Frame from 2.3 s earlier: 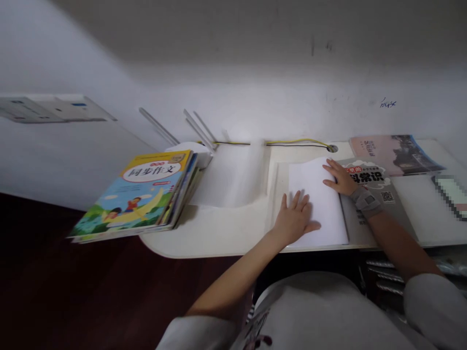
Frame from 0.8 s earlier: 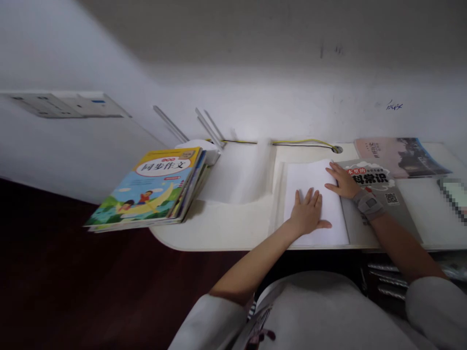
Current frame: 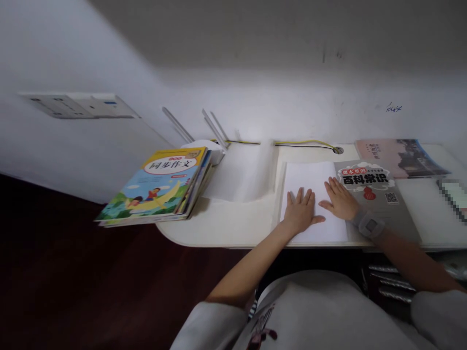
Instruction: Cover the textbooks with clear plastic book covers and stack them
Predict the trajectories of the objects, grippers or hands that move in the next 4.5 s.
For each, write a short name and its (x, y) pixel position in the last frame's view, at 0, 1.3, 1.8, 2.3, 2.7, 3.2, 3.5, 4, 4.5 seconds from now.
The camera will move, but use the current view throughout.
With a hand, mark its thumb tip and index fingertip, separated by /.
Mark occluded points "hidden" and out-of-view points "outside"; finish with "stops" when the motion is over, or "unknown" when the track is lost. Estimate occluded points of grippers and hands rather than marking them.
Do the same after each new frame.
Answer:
white illustrated encyclopedia book in clear cover: (344, 202) (331, 203) (326, 209) stops
left hand: (324, 216)/(316, 193) (323, 196)/(314, 175) (305, 193)/(295, 174) (296, 174)/(292, 168) (294, 168)/(298, 163) (291, 173)/(294, 166) (327, 191)/(325, 178) (321, 189)/(319, 177) (292, 181)/(286, 171)
right hand: (319, 203)/(323, 182) (344, 229)/(340, 217) (362, 201)/(361, 199) (364, 176)/(363, 170) (362, 179)/(359, 179) (357, 174)/(353, 174) (357, 175)/(352, 174) (331, 190)/(331, 178) (343, 189)/(344, 177)

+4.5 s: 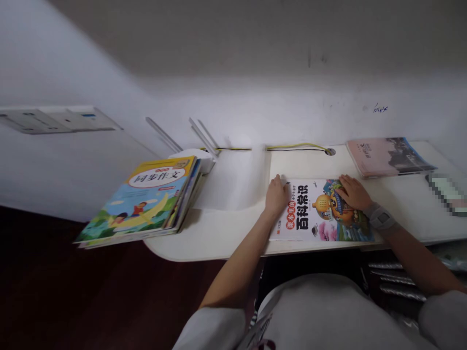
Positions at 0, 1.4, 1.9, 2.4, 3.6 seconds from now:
left hand: (287, 186)/(281, 176) (288, 173)/(283, 180) (289, 178)/(287, 172) (321, 176)/(318, 178) (293, 171)/(290, 176)
right hand: (338, 190)/(338, 178) (348, 174)/(353, 181) (349, 174)/(356, 182) (350, 172)/(355, 182) (339, 193)/(338, 179)

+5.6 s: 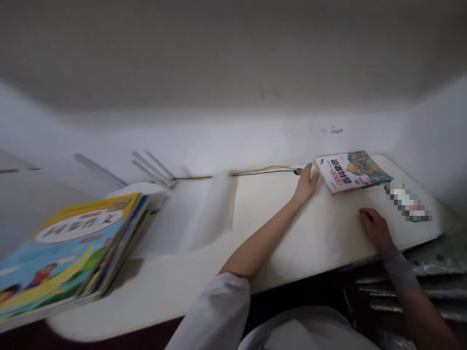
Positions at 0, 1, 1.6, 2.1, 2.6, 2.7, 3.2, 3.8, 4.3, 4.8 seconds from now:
yellow and blue composition book: (62, 251) (62, 251) (62, 251) (62, 251) (62, 251) (51, 263) (61, 265) (157, 209) (249, 234) (254, 237)
clear plastic book cover: hidden (198, 218) (261, 230) (277, 229) stops
left hand: (318, 174)/(317, 167) (182, 242)/(171, 236) (296, 250)/(296, 228) (276, 256)/(269, 235) (165, 226)/(146, 211) (140, 231)/(105, 225) (105, 258)/(96, 252) (64, 239)/(66, 206) (218, 238)/(223, 226) (219, 251)/(216, 242)
right hand: (364, 214)/(360, 212) (304, 222)/(302, 219) (302, 200)/(299, 196) (320, 207)/(322, 191) (273, 273)/(264, 249) (274, 274)/(263, 251) (285, 267)/(272, 248) (297, 257)/(292, 236) (310, 259)/(303, 240) (293, 268)/(286, 246)

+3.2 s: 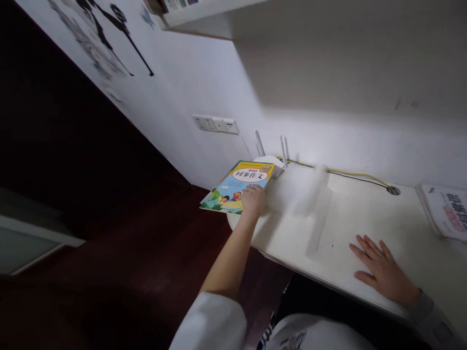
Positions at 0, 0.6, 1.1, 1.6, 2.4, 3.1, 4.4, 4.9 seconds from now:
yellow and blue composition book: (239, 186) (294, 176) (331, 223) (329, 227) (330, 227) (354, 233) stops
left hand: (258, 192)/(254, 187) (278, 176)/(277, 158) (317, 214)/(318, 206) (310, 223)/(306, 215) (313, 224)/(311, 217) (407, 295)/(420, 267) (396, 279)/(401, 267) (400, 276)/(405, 264)
right hand: (357, 272)/(350, 247) (375, 272)/(373, 248) (388, 284)/(383, 259) (370, 280)/(366, 255) (357, 279)/(355, 255) (409, 282)/(408, 262) (413, 284)/(417, 263) (435, 290)/(432, 263)

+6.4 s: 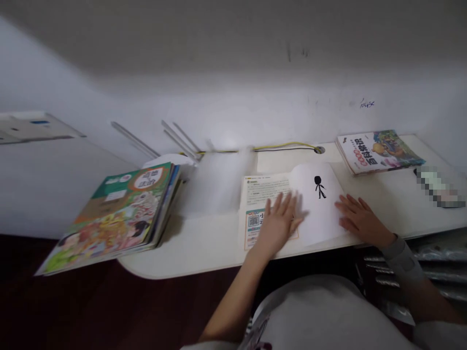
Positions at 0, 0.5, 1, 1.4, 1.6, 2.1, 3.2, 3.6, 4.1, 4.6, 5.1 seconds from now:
yellow and blue composition book: (296, 208) (296, 210) (303, 209) (300, 210) (301, 210) (301, 207) (308, 207) (310, 209) (312, 208) (314, 205) (318, 205)
clear plastic book cover: (301, 208) (302, 210) (302, 210) (302, 210) (302, 210) (304, 207) (309, 208) (313, 206) stops
left hand: (303, 219)/(298, 200) (248, 212)/(237, 198) (258, 218)/(250, 200) (251, 228)/(244, 204) (251, 226)/(245, 204) (256, 228)/(248, 206) (261, 227)/(258, 208) (263, 227)/(263, 207) (259, 224)/(257, 206) (263, 220)/(259, 201) (263, 216)/(259, 205)
right hand: (341, 221)/(334, 205) (331, 226)/(328, 206) (332, 228)/(329, 207) (336, 231)/(334, 211) (342, 223)/(340, 207) (351, 193)/(353, 184) (376, 212)/(375, 199) (330, 231)/(330, 206) (336, 227)/(340, 204) (323, 232)/(321, 206) (325, 225)/(320, 206)

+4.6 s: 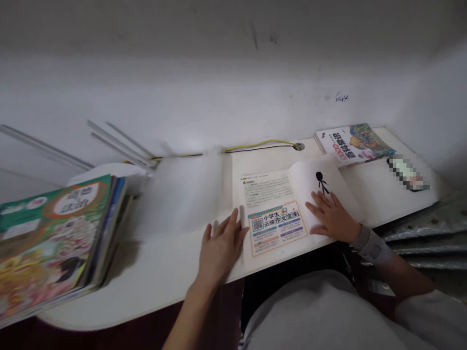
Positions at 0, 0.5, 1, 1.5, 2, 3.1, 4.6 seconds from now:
yellow and blue composition book: (298, 205) (303, 205) (303, 204) (304, 208) (314, 187) (327, 200) (307, 200)
left hand: (244, 229)/(238, 209) (243, 226)/(238, 213) (243, 227)/(246, 217) (253, 227)/(246, 209) (362, 229)/(344, 183) (319, 228)/(307, 206) unknown
right hand: (310, 232)/(306, 205) (312, 224)/(305, 205) (313, 221)/(307, 206) (305, 227)/(304, 208) (346, 198)/(331, 187) (358, 205)/(353, 192) (274, 181)/(273, 161)

